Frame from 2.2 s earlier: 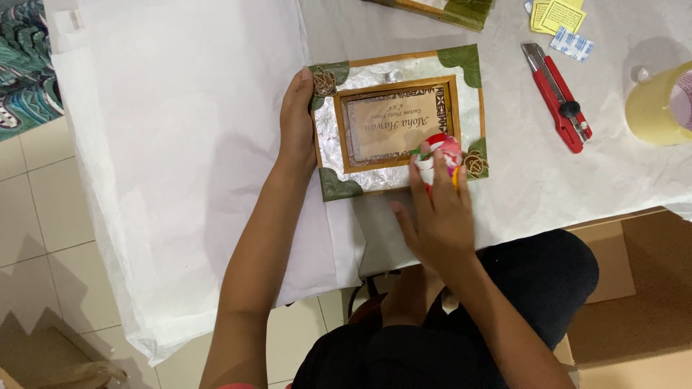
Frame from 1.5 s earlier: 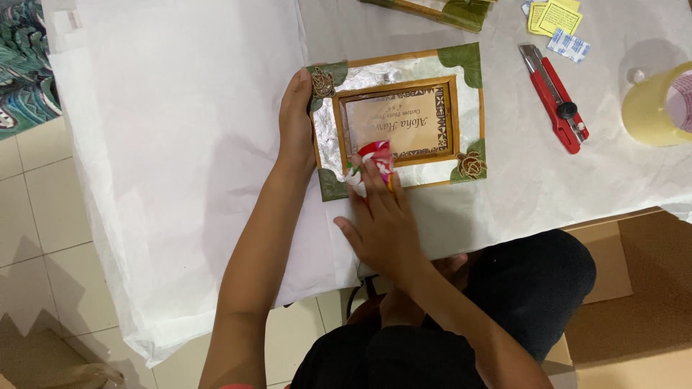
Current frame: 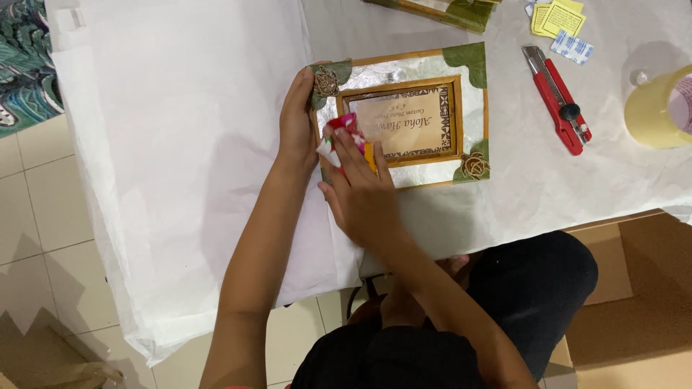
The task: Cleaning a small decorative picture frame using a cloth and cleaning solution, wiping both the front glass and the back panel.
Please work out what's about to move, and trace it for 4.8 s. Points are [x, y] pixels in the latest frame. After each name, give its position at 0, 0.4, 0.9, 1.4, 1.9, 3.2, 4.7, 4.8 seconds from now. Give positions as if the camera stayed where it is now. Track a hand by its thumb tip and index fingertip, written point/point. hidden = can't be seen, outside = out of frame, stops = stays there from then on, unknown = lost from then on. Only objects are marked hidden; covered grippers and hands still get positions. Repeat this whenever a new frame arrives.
decorative picture frame with tan back: [399, 121] [400, 121] [402, 117] [406, 142] [435, 108] [426, 121] stops
colorful floral cloth: [346, 145] [347, 148] [445, 162] [505, 186] [547, 194] [435, 174] [425, 175] [425, 169]
left hand: [310, 68]/[331, 66] [313, 68]/[334, 66] [309, 67]/[324, 60] [323, 67]/[340, 67] [342, 76]/[344, 80] [344, 79]/[350, 78] stops
right hand: [321, 182]/[321, 158] [326, 187]/[323, 163] [406, 193]/[421, 158] [491, 204]/[485, 182] [522, 154]/[532, 139] [389, 215]/[397, 176] [377, 213]/[387, 174] [377, 205]/[387, 167]

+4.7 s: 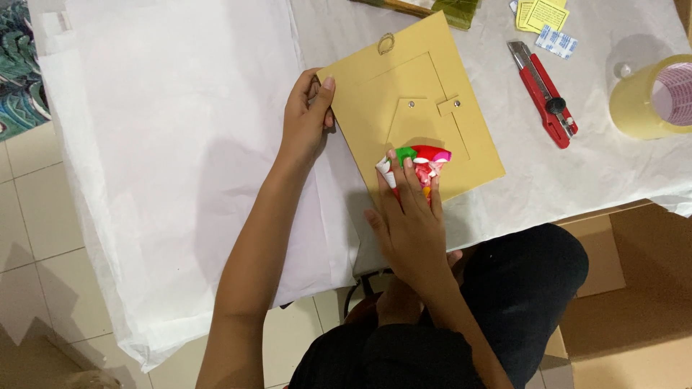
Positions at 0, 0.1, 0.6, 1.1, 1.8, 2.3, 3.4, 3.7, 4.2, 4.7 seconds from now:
colorful floral cloth: [414, 171] [414, 165] [422, 122] [449, 141] [472, 151] [485, 152] [477, 161] [483, 159] [506, 157] [487, 162]
right hand: [368, 210]/[377, 171] [367, 201]/[377, 164] [376, 151]/[388, 116] [401, 170]/[417, 131] [417, 176]/[433, 143] [434, 177]/[455, 139] [418, 187]/[437, 152] [425, 184]/[445, 148] [451, 174]/[476, 139] [426, 185]/[445, 150]

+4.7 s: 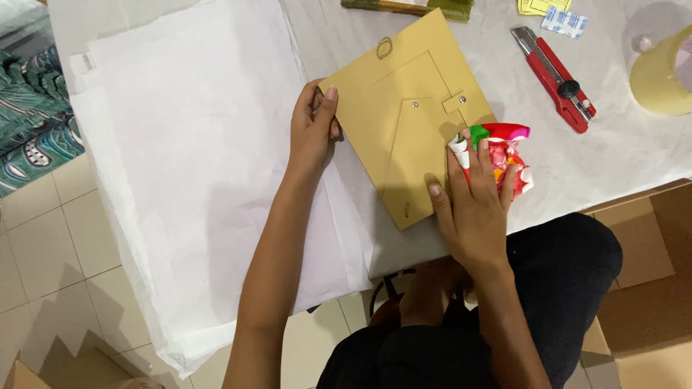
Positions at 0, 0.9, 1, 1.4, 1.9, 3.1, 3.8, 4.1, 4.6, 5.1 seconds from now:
colorful floral cloth: [492, 157] [500, 155] [489, 157] [469, 163] [498, 151] [459, 167] [445, 149] [444, 138] [443, 166] [436, 174]
right hand: [430, 185]/[448, 147] [437, 183]/[457, 145] [427, 188]/[447, 150] [411, 200]/[425, 155] [443, 179]/[461, 137] [400, 201]/[416, 162] [385, 175]/[400, 139] [384, 162]/[399, 124] [385, 202]/[400, 162] [377, 208]/[390, 167]

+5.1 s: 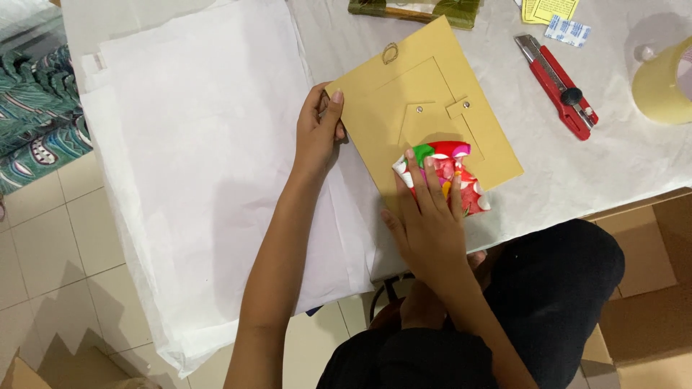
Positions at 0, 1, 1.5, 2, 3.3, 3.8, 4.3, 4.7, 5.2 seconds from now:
colorful floral cloth: [439, 177] [421, 129] [421, 130] [416, 161] [395, 133] [391, 116] [394, 140] [395, 143] [385, 128]
left hand: [339, 92]/[344, 84] [340, 91]/[345, 82] [343, 94]/[348, 86] [342, 94]/[348, 86] [340, 92]/[344, 84] [339, 96]/[345, 86] [340, 95]/[346, 87] [328, 90]/[346, 88] [324, 85]/[347, 89]
right hand: [381, 210]/[394, 170] [359, 155]/[375, 119] [359, 157]/[375, 122] [358, 199]/[371, 163] [337, 168]/[347, 130] [337, 154]/[344, 110] [342, 186]/[350, 147] [342, 189]/[351, 155] [332, 167]/[338, 132]

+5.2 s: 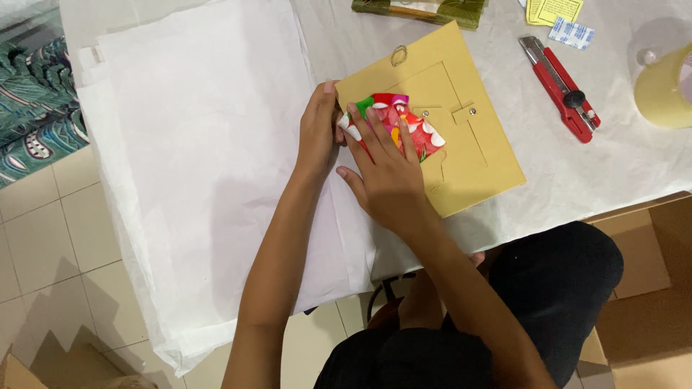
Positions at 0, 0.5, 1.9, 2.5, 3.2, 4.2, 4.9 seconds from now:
colorful floral cloth: [389, 128] [386, 118] [396, 104] [406, 113] [428, 137] [431, 100] [454, 126]
left hand: [329, 83]/[351, 87] [330, 87]/[351, 85] [333, 86]/[351, 84] [339, 94]/[353, 87] stops
right hand: [336, 166]/[342, 130] [334, 156]/[339, 122] [340, 137]/[344, 100] [352, 150]/[357, 112] [371, 177]/[380, 142] [380, 133]/[388, 94] [397, 162]/[414, 128]

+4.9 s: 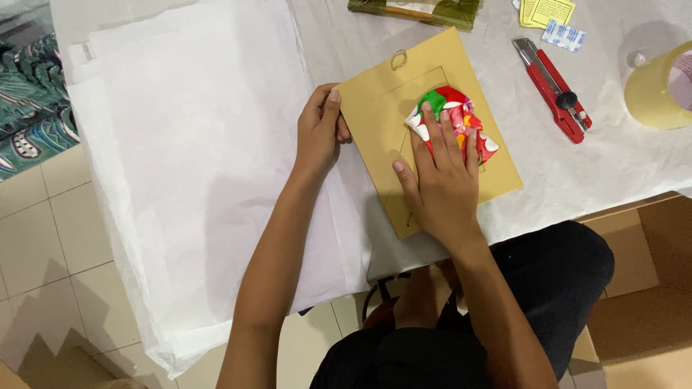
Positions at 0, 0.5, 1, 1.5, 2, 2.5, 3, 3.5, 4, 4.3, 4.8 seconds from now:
colorful floral cloth: [450, 126] [449, 113] [451, 98] [461, 103] [467, 110] [452, 75] [411, 67] [466, 61] [509, 129] [497, 145] [513, 141]
right hand: [394, 161]/[411, 128] [392, 140]/[406, 104] [401, 117]/[414, 82] [411, 137]/[427, 103] [420, 151]/[434, 120] [411, 112]/[420, 79] [371, 112]/[385, 66] [435, 97]/[446, 57] [486, 168]/[491, 135] [466, 181]/[467, 157] [498, 168]/[497, 147]

